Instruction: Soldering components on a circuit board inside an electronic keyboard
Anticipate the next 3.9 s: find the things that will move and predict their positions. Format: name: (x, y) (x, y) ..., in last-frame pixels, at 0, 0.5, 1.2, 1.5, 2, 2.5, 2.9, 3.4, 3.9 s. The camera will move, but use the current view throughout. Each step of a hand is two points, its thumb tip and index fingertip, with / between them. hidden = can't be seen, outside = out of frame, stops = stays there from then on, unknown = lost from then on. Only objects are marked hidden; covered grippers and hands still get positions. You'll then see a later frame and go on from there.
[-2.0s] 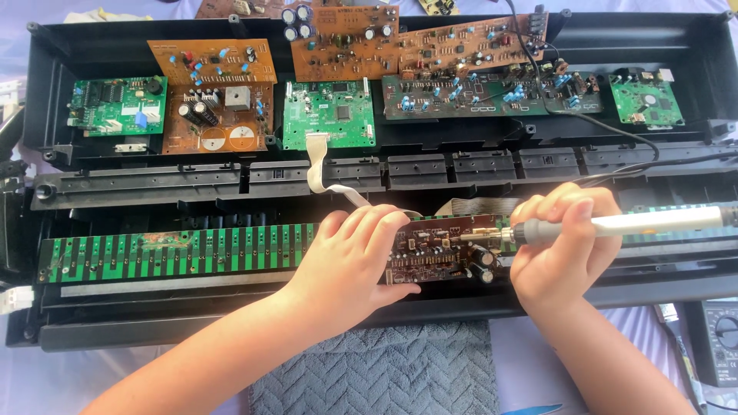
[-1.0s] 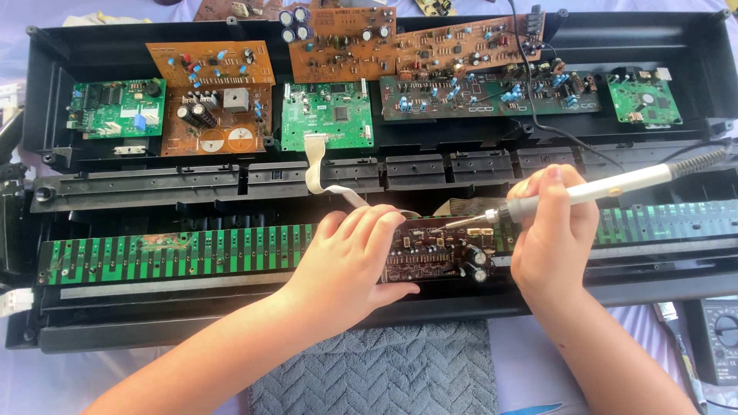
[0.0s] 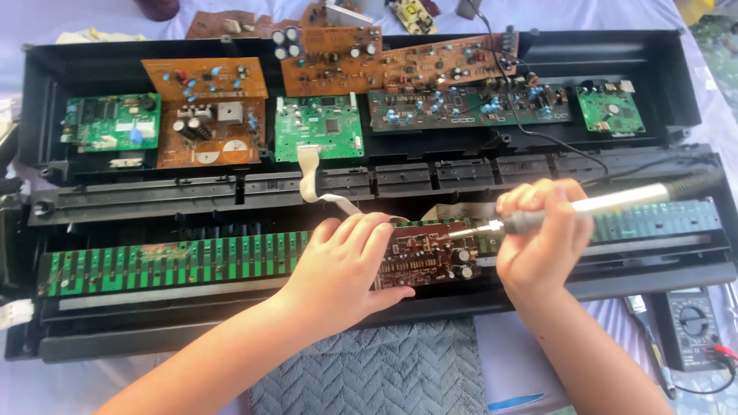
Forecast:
white and grey soldering iron: (582, 207) (512, 263) (587, 229) (597, 214) (591, 209) (584, 215) (587, 213) (608, 200) (589, 201)
right hand: (553, 191)/(540, 212) (452, 259)/(450, 250) (562, 206)/(533, 227) (567, 193)/(547, 220) (554, 193)/(543, 221) (542, 201)/(528, 229) (548, 200)/(529, 226) (580, 181)/(555, 213) (556, 187)/(534, 215)

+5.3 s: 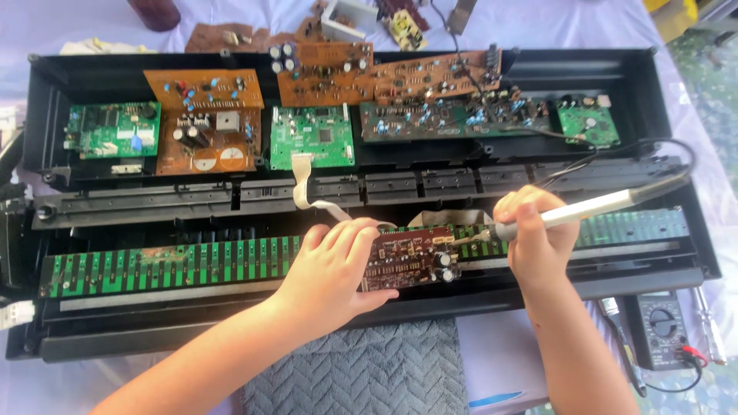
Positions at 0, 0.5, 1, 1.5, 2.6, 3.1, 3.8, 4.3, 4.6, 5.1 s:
right hand: (525, 200)/(513, 227) (536, 201)/(517, 222) (521, 200)/(504, 223) (526, 196)/(505, 220) (519, 193)/(500, 220) (521, 195)/(501, 219) (509, 209)/(493, 228) (530, 200)/(511, 227) (526, 202)/(505, 228) (557, 207)/(525, 229)

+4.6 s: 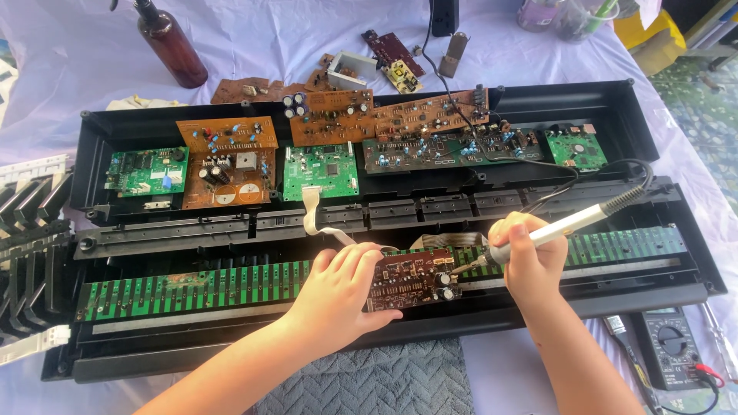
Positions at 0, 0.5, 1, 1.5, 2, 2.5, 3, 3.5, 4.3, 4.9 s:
white and grey soldering iron: (544, 234) (562, 237) (514, 306) (513, 304) (505, 301) (513, 289) (511, 276) (512, 271) (522, 275) (514, 293)
right hand: (516, 222)/(499, 247) (542, 224)/(518, 247) (469, 302)/(463, 287) (468, 300)/(464, 285) (459, 315)/(458, 283) (471, 293)/(464, 275) (474, 278)/(463, 276) (480, 273)/(467, 273) (491, 276)/(475, 276) (472, 297)/(460, 290)

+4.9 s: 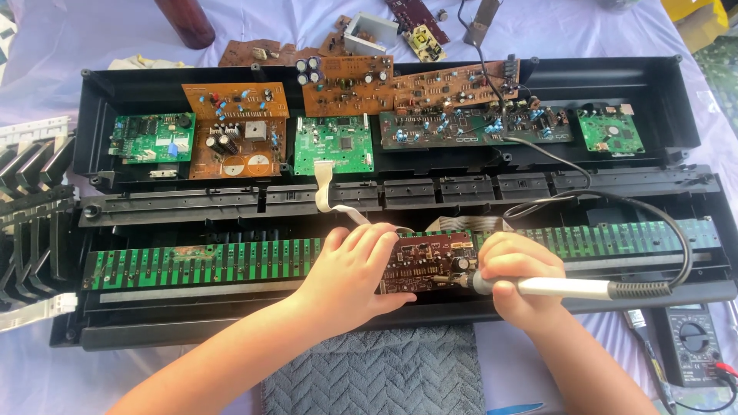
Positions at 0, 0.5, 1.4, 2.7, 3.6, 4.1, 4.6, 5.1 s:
white and grey soldering iron: (542, 286) (545, 290) (580, 252) (616, 224) (581, 219) (578, 219) (730, 157) outside
maroon circuit board with capacitors: (426, 263) (427, 262) (427, 262) (430, 257) (436, 249) (433, 258) (427, 262) (424, 264)
left hand: (403, 299)/(394, 240) (403, 298)/(394, 241) (413, 300)/(393, 242) (417, 294)/(399, 233) (437, 270)/(408, 230) (426, 283)/(399, 230) (407, 295)/(396, 234) (409, 297)/(397, 237)
right hand: (497, 288)/(481, 279) (508, 294)/(489, 278) (546, 235)/(528, 258) (589, 198)/(562, 226) (572, 192)/(546, 222) (571, 190)/(553, 220) outside/(731, 144) outside

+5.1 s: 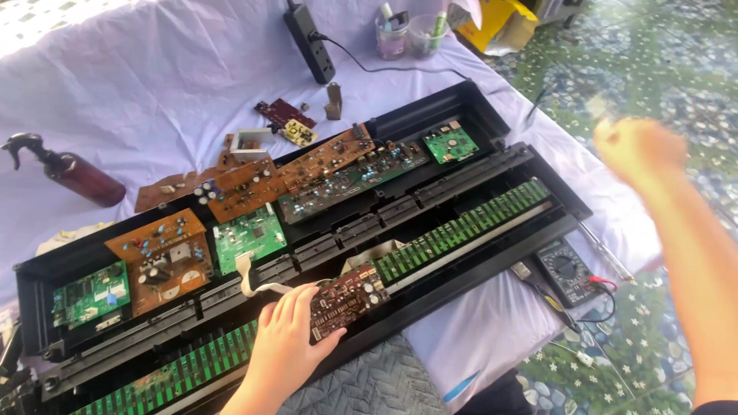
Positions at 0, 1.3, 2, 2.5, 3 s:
white and grey soldering iron: (602, 113) (574, 187) (601, 209) (593, 212) (593, 212)
right hand: (607, 120)/(620, 144) (582, 189)/(592, 207) (607, 216)/(602, 206) (683, 294)/(653, 292) (555, 324)/(565, 305)

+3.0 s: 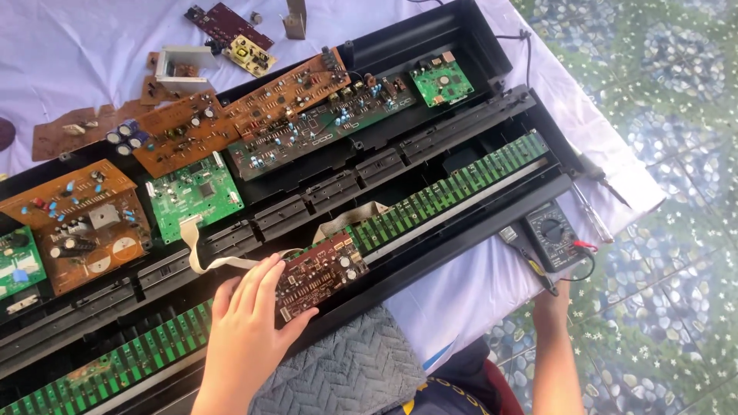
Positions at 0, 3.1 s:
maroon circuit board with capacitors: (316, 274) (301, 288)
left hand: (313, 310)/(281, 266) (293, 332)/(258, 274)

